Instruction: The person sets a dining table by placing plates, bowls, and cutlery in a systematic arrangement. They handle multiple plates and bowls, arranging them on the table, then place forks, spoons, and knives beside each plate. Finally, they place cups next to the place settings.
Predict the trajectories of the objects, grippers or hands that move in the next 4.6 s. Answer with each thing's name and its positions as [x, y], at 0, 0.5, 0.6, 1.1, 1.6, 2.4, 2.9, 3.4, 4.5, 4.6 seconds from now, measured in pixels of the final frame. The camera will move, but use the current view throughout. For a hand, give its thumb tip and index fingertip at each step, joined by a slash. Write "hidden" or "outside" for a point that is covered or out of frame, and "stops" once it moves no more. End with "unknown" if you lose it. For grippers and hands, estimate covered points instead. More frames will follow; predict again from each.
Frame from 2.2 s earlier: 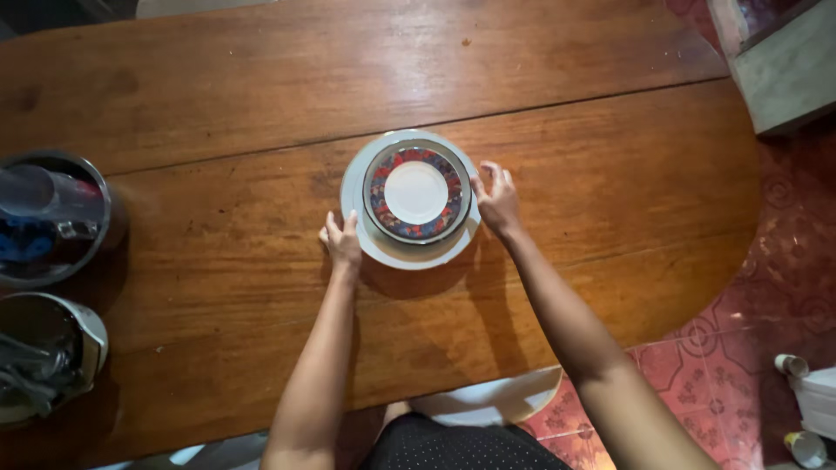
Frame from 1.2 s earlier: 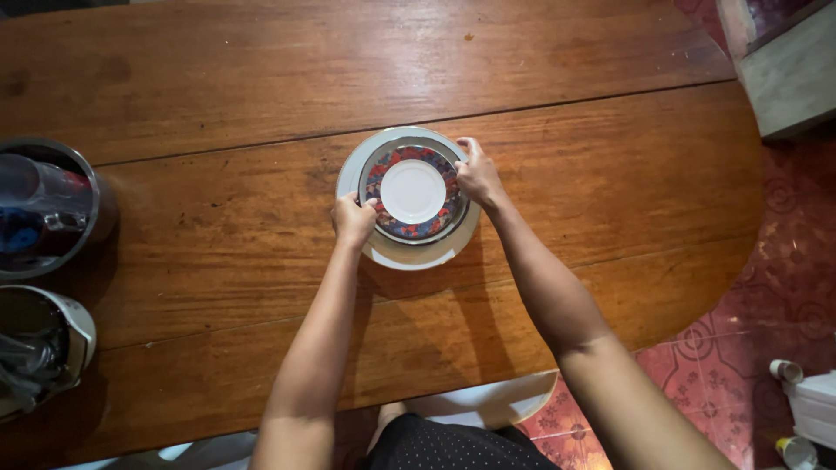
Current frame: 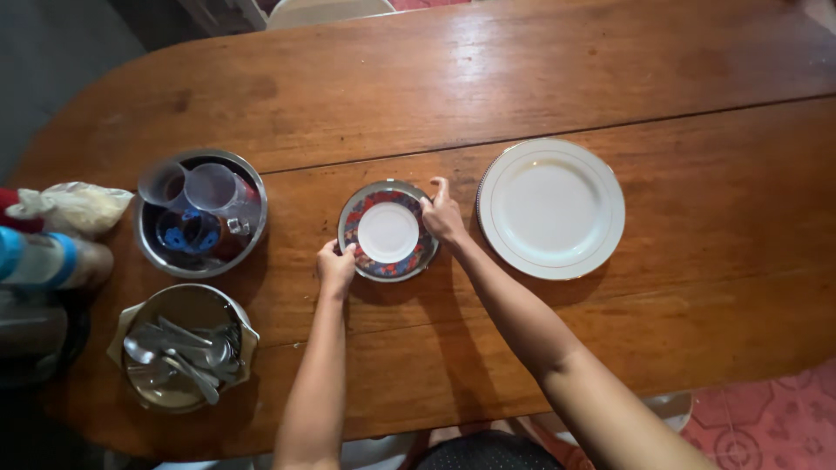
floral-rimmed saucer: [388, 232] [380, 206] [387, 208] stops
small beige plate: [388, 230] [380, 204] [388, 205] stops
small blue striped plate: [391, 234] [394, 222] [395, 220] [399, 208] stops
white dinner plate: [551, 209] [551, 209] [551, 209] [551, 209] [551, 218] [411, 372] [336, 371] stops
large blue striped plate: hidden hidden hidden hidden hidden [555, 243] [555, 243] [555, 243] [565, 221] [555, 212]
left hand: [353, 243]/[348, 240] [345, 217]/[336, 212] [344, 218]/[329, 215] [484, 259]/[467, 245] [503, 246]/[485, 241] [340, 388]/[332, 383] [273, 400]/[268, 389] [362, 374]/[320, 353] [511, 259]/[509, 252] [503, 250]/[501, 242]
right hand: [422, 199]/[435, 179] [416, 173]/[427, 152] [426, 172]/[434, 148] [615, 208]/[636, 178] [605, 187]/[617, 168] [460, 335]/[471, 325] [376, 338]/[394, 326] [469, 296]/[467, 280] [627, 207]/[641, 190] [617, 203]/[628, 187]

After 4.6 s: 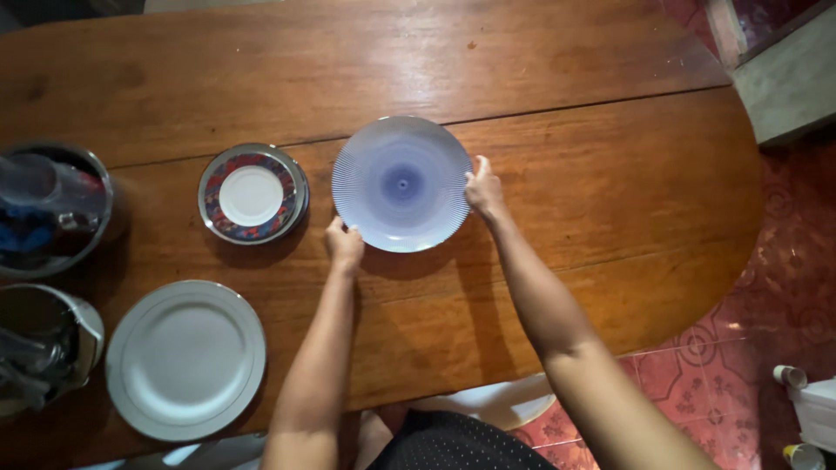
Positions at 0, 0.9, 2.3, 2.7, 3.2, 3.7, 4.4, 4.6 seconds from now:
large blue striped plate: [402, 184] [388, 156] [484, 280] stops
large blue striped plate: hidden hidden [383, 163] [383, 163] [383, 164] [382, 164] [547, 195] [618, 190]
left hand: [354, 225]/[354, 217] [335, 185]/[319, 183] [419, 279]/[406, 291] [345, 212]/[334, 222] [352, 206]/[341, 223] [343, 209]/[347, 211] [452, 224]/[452, 242] [489, 236]/[487, 251]
right hand: [470, 173]/[482, 157] [445, 132]/[457, 140] [541, 243]/[561, 252] [452, 156]/[461, 152] [437, 154]/[452, 161] [430, 149]/[434, 160] [613, 214]/[596, 206] [668, 215]/[657, 208]

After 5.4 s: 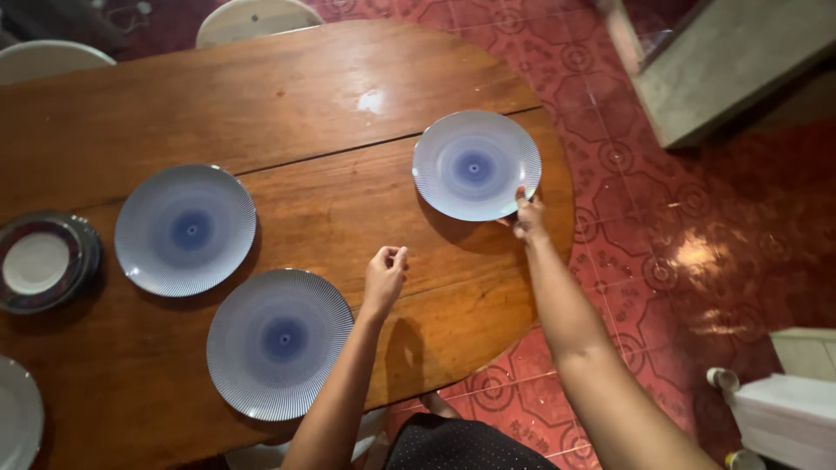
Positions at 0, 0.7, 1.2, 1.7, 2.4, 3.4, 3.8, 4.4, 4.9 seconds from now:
large blue striped plate: [477, 166] [471, 162] [436, 185] [436, 185] [436, 185] [442, 165] [281, 104] [256, 83] [262, 77]
large blue striped plate: [187, 230] [187, 230] [187, 230] [216, 210] [197, 232] [195, 196] [96, 144] [3, 126] [14, 122]
left hand: [404, 250]/[405, 257] [349, 265]/[353, 272] [218, 334]/[227, 335] [130, 351]/[141, 352] [147, 287]/[141, 286] [143, 242]/[127, 256] [57, 183]/[48, 201] outside outside
right hand: [520, 183]/[514, 183] [504, 188]/[521, 196] [209, 231]/[207, 214] [261, 215]/[275, 202] [240, 216]/[249, 220] [453, 202]/[467, 191] [322, 148]/[332, 141] [282, 125]/[287, 126] [271, 116]/[291, 131]

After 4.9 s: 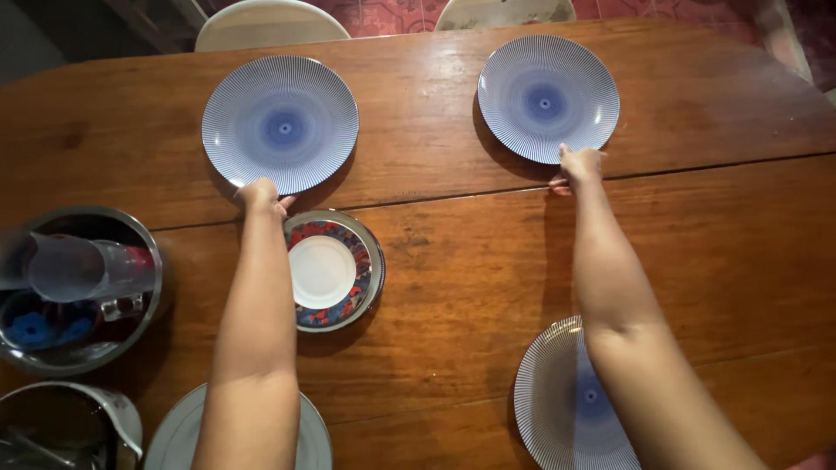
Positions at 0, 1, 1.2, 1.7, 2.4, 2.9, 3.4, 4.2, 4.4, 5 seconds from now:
floral-rimmed saucer: [321, 272] [309, 277] [343, 287] [397, 307] [416, 328] stops
small beige plate: [323, 270] [309, 276] [343, 285] [398, 304] [416, 323] stops
small blue striped plate: [328, 273] [318, 272] [351, 280] [403, 296] hidden hidden hidden hidden hidden hidden
white dinner plate: [235, 446] [235, 446] [235, 446] [235, 446] [235, 446] [247, 468] [293, 464] outside stops
large blue striped plate: [590, 397] [590, 397] [590, 397] [590, 397] [590, 397] [602, 404] [613, 409] stops
left hand: [264, 176]/[258, 177] [285, 275]/[268, 273] [317, 302]/[291, 290] [372, 317]/[358, 301] outside outside outside outside outside [369, 346]/[347, 331]
right hand: [562, 146]/[571, 162] [361, 249]/[361, 237] [392, 259]/[391, 248] [446, 275]/[445, 250] [712, 458]/[722, 440] [684, 437]/[682, 424] [698, 435]/[697, 423] [666, 395]/[680, 357] [557, 376]/[551, 347] [437, 288]/[444, 267]

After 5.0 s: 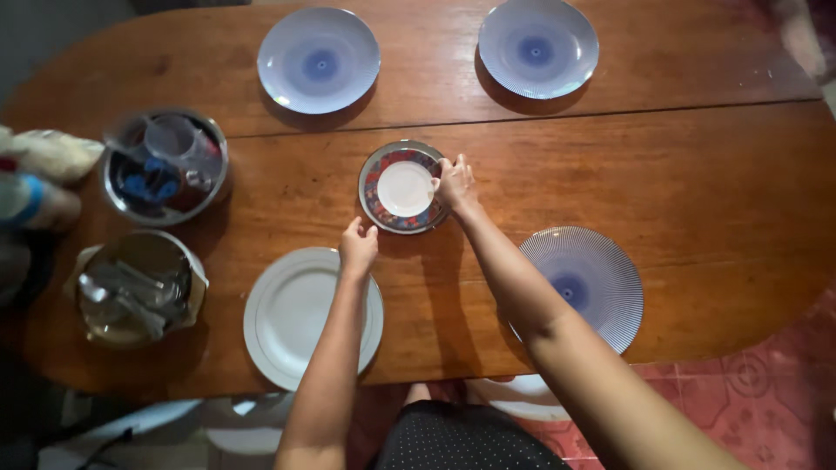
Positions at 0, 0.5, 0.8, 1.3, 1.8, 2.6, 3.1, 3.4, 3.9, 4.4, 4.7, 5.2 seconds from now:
floral-rimmed saucer: [405, 188] [408, 189] [414, 194] [420, 198] [446, 187] [603, 231] [685, 258] [704, 270] [698, 270] [679, 254] [674, 254] [682, 257]
small beige plate: [405, 187] [408, 186] [414, 189] [420, 197] [408, 204] [438, 206] [509, 293] [483, 314] [513, 313] [514, 313] [512, 316] [531, 294]
left hand: [375, 226]/[358, 216] [377, 204]/[371, 192] [383, 207]/[377, 193] [378, 215]/[380, 205] [389, 213]/[380, 214] [388, 213]/[383, 212] [448, 297]/[444, 294] [423, 327]/[417, 325] [450, 329]/[444, 328] [449, 330]/[443, 329] [449, 332]/[442, 331] [465, 309]/[459, 307]
right hand: [432, 180]/[439, 164] [435, 178]/[449, 153] [442, 184]/[455, 166] [439, 189]/[459, 174] [473, 175]/[484, 168] [634, 233]/[642, 226] [711, 265]/[724, 259] [726, 278]/[739, 273] [718, 270]/[730, 262] [696, 250]/[708, 243] [690, 250]/[706, 242] [698, 255]/[718, 244]

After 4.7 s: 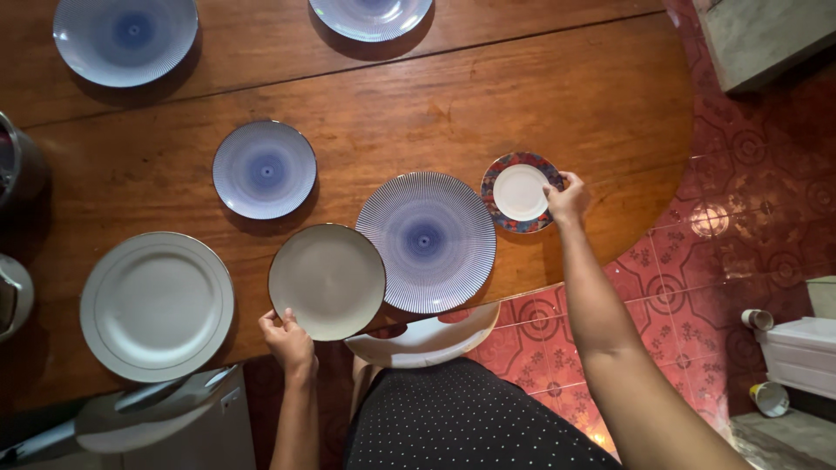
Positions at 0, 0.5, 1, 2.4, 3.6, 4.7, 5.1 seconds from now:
small beige plate: [327, 282] [345, 257] [363, 209] [370, 86] [487, 29] outside outside
left hand: [287, 309]/[283, 308] [304, 282]/[299, 281] [321, 236]/[317, 236] [311, 180]/[311, 177] [313, 189]/[314, 186] [317, 191]/[316, 185] [333, 194]/[331, 187]
right hand: [545, 185]/[560, 175] [548, 190]/[565, 176] [419, 196]/[413, 182] [416, 106]/[417, 86] [516, 66]/[518, 57] [520, 46]/[541, 44] [567, 194]/[578, 194]

